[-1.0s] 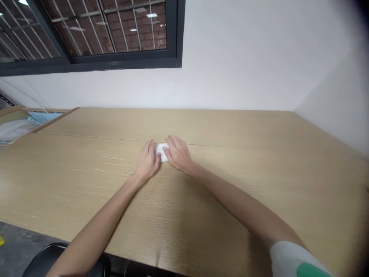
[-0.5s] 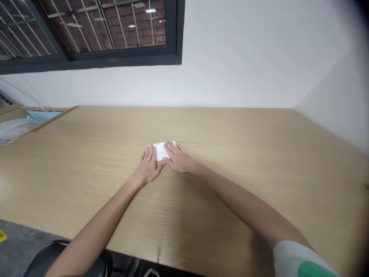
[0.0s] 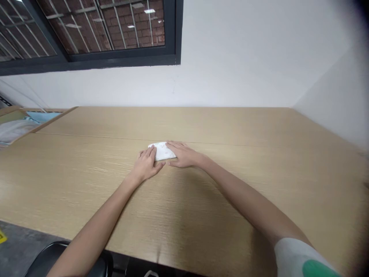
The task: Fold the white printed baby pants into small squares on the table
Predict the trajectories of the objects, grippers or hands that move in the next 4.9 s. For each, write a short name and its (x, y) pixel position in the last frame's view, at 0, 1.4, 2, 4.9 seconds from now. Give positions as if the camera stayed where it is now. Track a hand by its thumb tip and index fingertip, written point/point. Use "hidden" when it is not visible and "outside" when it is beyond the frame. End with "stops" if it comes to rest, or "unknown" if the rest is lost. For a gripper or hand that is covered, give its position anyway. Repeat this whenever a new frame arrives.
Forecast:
white printed baby pants: (163, 151) (168, 156) (168, 156) (140, 217)
left hand: (163, 162)/(157, 148) (180, 183)/(179, 177) (178, 182)/(181, 175) unknown
right hand: (167, 164)/(164, 145) (158, 170)/(152, 169) (171, 148)/(167, 141) (167, 161)/(157, 158)

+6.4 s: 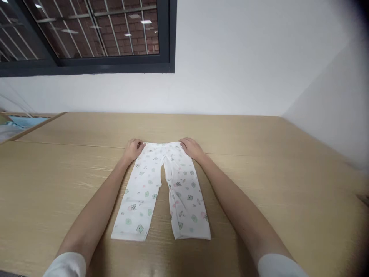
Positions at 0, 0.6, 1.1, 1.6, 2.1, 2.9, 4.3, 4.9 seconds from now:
white printed baby pants: (162, 181) (163, 178) (164, 179) (163, 180) (152, 185) (140, 191) (141, 195) (141, 195)
left hand: (144, 144)/(144, 145) (207, 192)/(190, 194) (215, 234)/(202, 238) (206, 227)/(198, 235) (164, 232)/(164, 247) (111, 230)/(111, 240) (147, 260)/(147, 236) (146, 255)/(157, 238)
right hand: (181, 143)/(179, 143) (181, 143)/(179, 145) (182, 143)/(180, 142) (182, 143)/(180, 141) (170, 134)/(171, 130) (145, 140)/(143, 137) (143, 155)/(143, 144) (151, 156)/(147, 145)

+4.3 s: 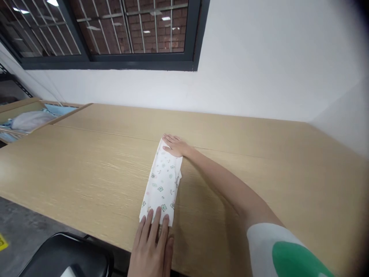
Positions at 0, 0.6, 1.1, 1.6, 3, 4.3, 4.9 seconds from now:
white printed baby pants: (163, 182) (163, 182) (179, 193) hidden (180, 175) (181, 168) (182, 162)
left hand: (169, 235)/(169, 216) (169, 231)/(179, 218) (176, 276)/(181, 255) unknown
right hand: (163, 147)/(162, 138) (172, 149)/(168, 138) (194, 274)/(180, 260) unknown

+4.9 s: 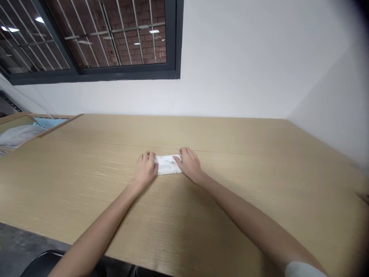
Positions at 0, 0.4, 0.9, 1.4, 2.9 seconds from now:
left hand: (157, 163)/(157, 156) (171, 179)/(173, 161) (170, 180)/(158, 159) (166, 177)/(161, 160) (181, 193)/(180, 181)
right hand: (176, 156)/(178, 154) (161, 174)/(159, 159) (165, 175)/(168, 160) (171, 176)/(168, 162) (165, 175)/(157, 171)

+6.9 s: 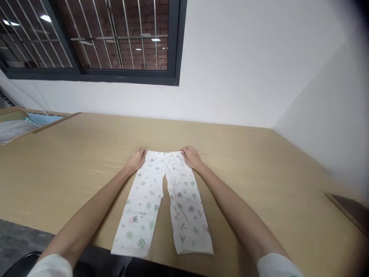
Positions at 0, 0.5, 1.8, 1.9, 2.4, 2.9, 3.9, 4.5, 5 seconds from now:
white printed baby pants: (164, 192) (163, 181) (163, 181) (164, 181) (164, 179) stops
left hand: (146, 151)/(148, 152) (148, 144)/(151, 144) stops
right hand: (183, 152)/(181, 152) (183, 147)/(181, 148) (182, 144)/(180, 145) stops

